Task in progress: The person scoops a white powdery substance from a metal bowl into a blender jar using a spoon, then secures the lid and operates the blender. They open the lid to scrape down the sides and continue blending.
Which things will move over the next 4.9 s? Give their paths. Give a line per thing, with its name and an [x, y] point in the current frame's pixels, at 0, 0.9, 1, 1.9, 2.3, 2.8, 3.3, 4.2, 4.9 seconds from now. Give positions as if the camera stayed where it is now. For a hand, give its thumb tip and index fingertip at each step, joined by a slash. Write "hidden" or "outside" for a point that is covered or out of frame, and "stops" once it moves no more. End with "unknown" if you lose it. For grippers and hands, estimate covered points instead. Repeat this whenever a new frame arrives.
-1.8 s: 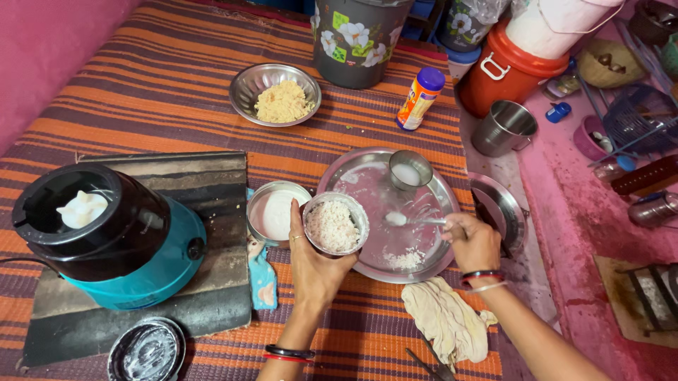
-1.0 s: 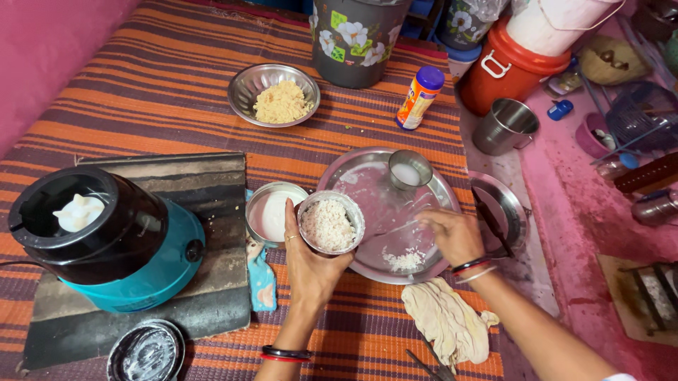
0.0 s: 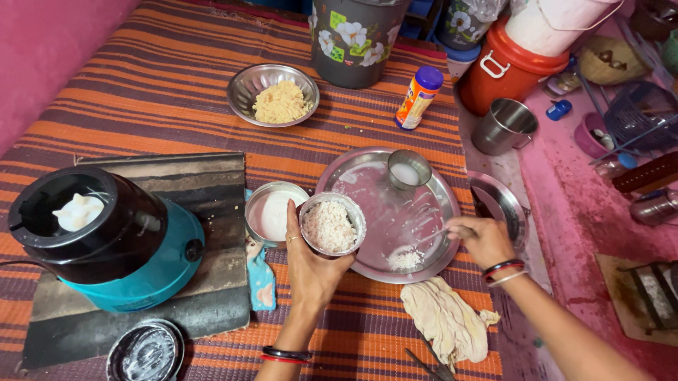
small steel blender jar: [333, 224] [345, 230] [347, 230] [346, 229] [355, 236] [365, 238] [356, 234] [336, 224] [338, 226]
metal spoon: [427, 240] [451, 226] [452, 227] [416, 254] [408, 224] [386, 244] [423, 216] [415, 255] [417, 250]
left hand: [354, 251]/[285, 200] [364, 259]/[300, 204] [364, 259]/[301, 205] [366, 258]/[302, 203] [376, 261]/[313, 204] [378, 268]/[329, 206] [376, 262]/[314, 204] [357, 252]/[289, 200] [359, 254]/[290, 201]
right hand: [457, 228]/[449, 224] [492, 227]/[486, 220] [491, 225]/[485, 220] [459, 261]/[450, 258] [456, 242]/[447, 233] [422, 260]/[414, 238] [452, 235]/[437, 242] [452, 257]/[436, 248] [465, 247]/[443, 239]

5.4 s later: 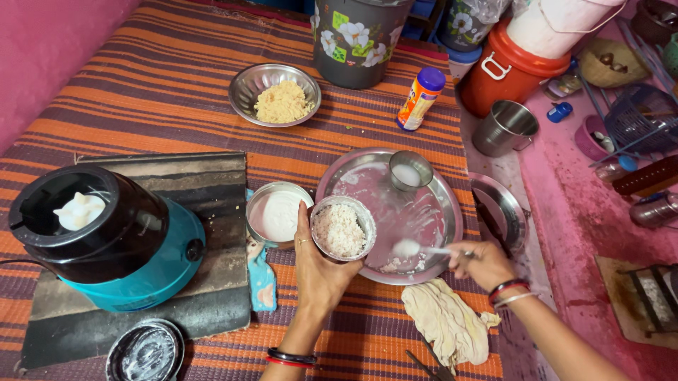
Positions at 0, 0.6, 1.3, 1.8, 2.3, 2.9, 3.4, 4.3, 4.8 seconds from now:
small steel blender jar: [342, 229] [343, 230] [342, 230] [345, 233] [359, 237] [361, 237] [361, 236] [328, 227] [335, 226]
metal spoon: [427, 250] [451, 245] [397, 265] [420, 236] [392, 248] [398, 251] [399, 248] [399, 243] [415, 265]
left hand: [362, 258]/[297, 202] [364, 259]/[297, 203] [363, 259]/[297, 203] [364, 260]/[301, 205] [376, 264]/[317, 204] [376, 268]/[321, 206] [378, 266]/[319, 205] [352, 252]/[281, 201] [357, 254]/[288, 201]
right hand: [455, 257]/[445, 250] [480, 236]/[468, 234] [429, 269]/[419, 264] [451, 249]/[440, 248] [424, 262]/[414, 247] [428, 267]/[421, 253] [429, 270]/[424, 263] [438, 253]/[419, 237] [449, 274]/[430, 263]

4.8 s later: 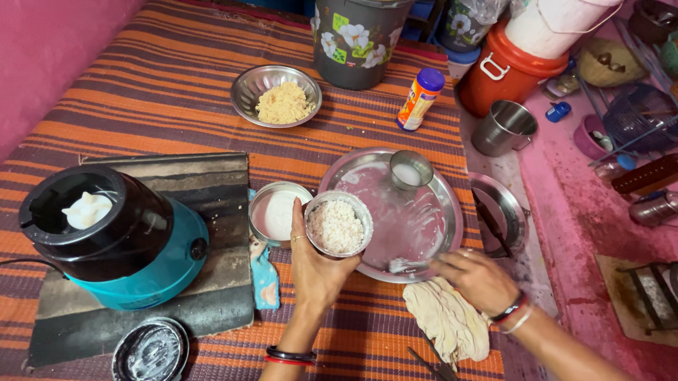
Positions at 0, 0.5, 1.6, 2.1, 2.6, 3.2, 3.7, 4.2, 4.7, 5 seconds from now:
small steel blender jar: [338, 224] [339, 228] [351, 234] [353, 234] [356, 236] [349, 235] [348, 235] [359, 240] [338, 230] [341, 231]
metal spoon: [417, 264] [387, 238] [445, 237] [449, 234] [433, 257] [398, 261] [424, 233] [398, 246] [441, 257] [434, 256]
left hand: [361, 252]/[292, 200] [359, 257]/[293, 201] [369, 263]/[308, 202] [370, 264]/[309, 202] [371, 265]/[314, 203] [369, 261]/[307, 204] [366, 261]/[305, 207] [378, 266]/[318, 211] [361, 257]/[293, 207] [363, 258]/[297, 206]
right hand: [452, 272]/[433, 261] [425, 244]/[406, 233] [478, 240]/[468, 233] [486, 236]/[473, 228] [461, 251]/[456, 253] [426, 262]/[415, 259] [456, 247]/[444, 245] [431, 257]/[420, 248] [486, 260]/[463, 246] [473, 256]/[450, 243]

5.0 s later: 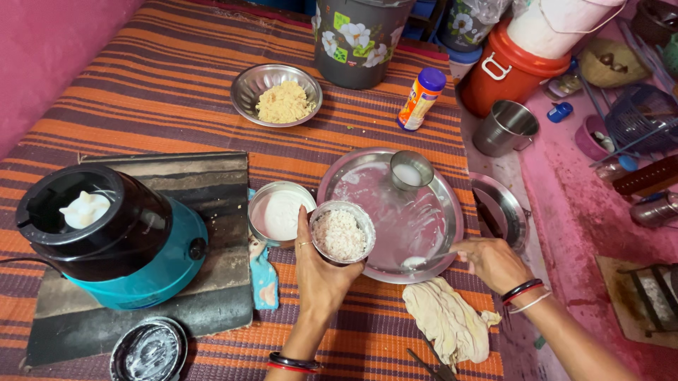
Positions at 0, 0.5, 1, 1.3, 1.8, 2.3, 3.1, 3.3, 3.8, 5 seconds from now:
metal spoon: [434, 257] [435, 251] [430, 245] [415, 260] [407, 259] [413, 262] [391, 244] [398, 254] [397, 240] [447, 247]
right hand: [474, 257]/[451, 244] [479, 258]/[455, 242] [475, 250]/[455, 236] [454, 266]/[433, 248] [444, 263]/[429, 257] [449, 264]/[435, 256] [423, 249]/[407, 239] [444, 256]/[417, 247] [445, 243]/[419, 235] [485, 245]/[472, 239]

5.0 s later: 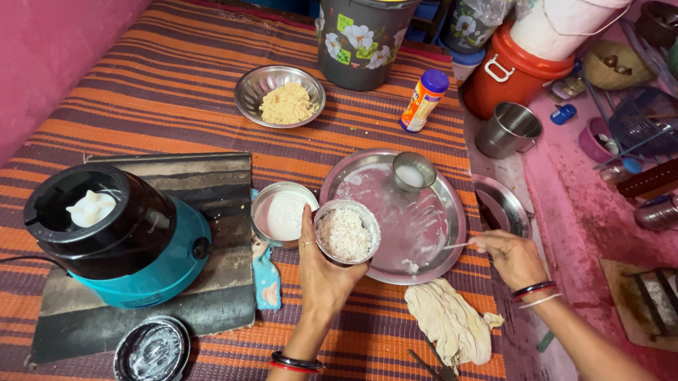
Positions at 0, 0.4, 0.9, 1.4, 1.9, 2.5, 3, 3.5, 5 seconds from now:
small steel blender jar: [346, 232] [349, 233] [351, 234] [352, 234] [354, 237] [359, 292] [339, 279] [346, 260] [336, 242]
metal spoon: [449, 247] [440, 252] [466, 223] [452, 250] [424, 260] [400, 259] [399, 251] [390, 254] [449, 253]
left hand: [367, 261]/[302, 205] [370, 261]/[305, 206] [371, 263]/[306, 208] [371, 263]/[306, 208] [373, 264]/[309, 208] [377, 321]/[317, 260] [362, 308]/[297, 253] [364, 288]/[300, 233] [358, 269]/[291, 216]
right hand: [488, 245]/[474, 238] [481, 254]/[465, 247] [509, 229]/[491, 216] [499, 246]/[471, 235] [468, 258]/[446, 251] [435, 264]/[420, 259] [431, 262]/[422, 261] [428, 265]/[417, 257] [495, 248]/[477, 242]

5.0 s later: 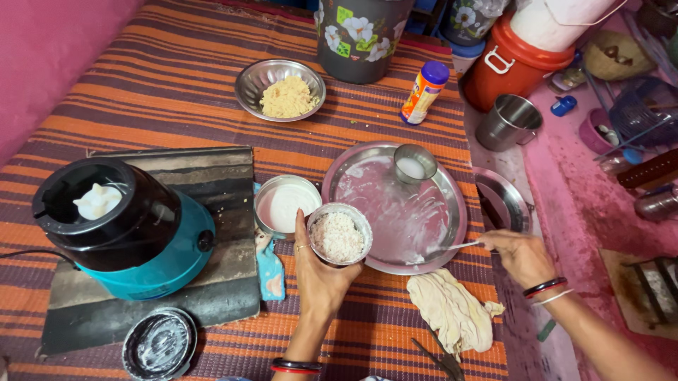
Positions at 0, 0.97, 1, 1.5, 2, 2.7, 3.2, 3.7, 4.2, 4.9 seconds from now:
small steel blender jar: [339, 235] [350, 238] [349, 240] [351, 241] [352, 241] [338, 234] [337, 234] [354, 244] stops
metal spoon: [452, 247] [444, 249] [442, 250] [411, 258] [422, 239] [424, 236] [417, 254] [449, 251] [429, 256] [406, 253]
left hand: [361, 261]/[294, 210] [369, 267]/[307, 212] [369, 267]/[307, 212] [366, 271]/[308, 213] [370, 270]/[312, 212] [362, 259]/[295, 210] [360, 258]/[292, 208] [374, 270]/[313, 217] stops
right hand: [498, 242]/[480, 235] [484, 242]/[463, 234] [479, 243]/[461, 235] [447, 261]/[433, 257] [461, 256]/[449, 253] [466, 239]/[459, 238] [467, 261]/[438, 247] [507, 246]/[476, 238] [470, 255]/[452, 251] [451, 257]/[441, 250]

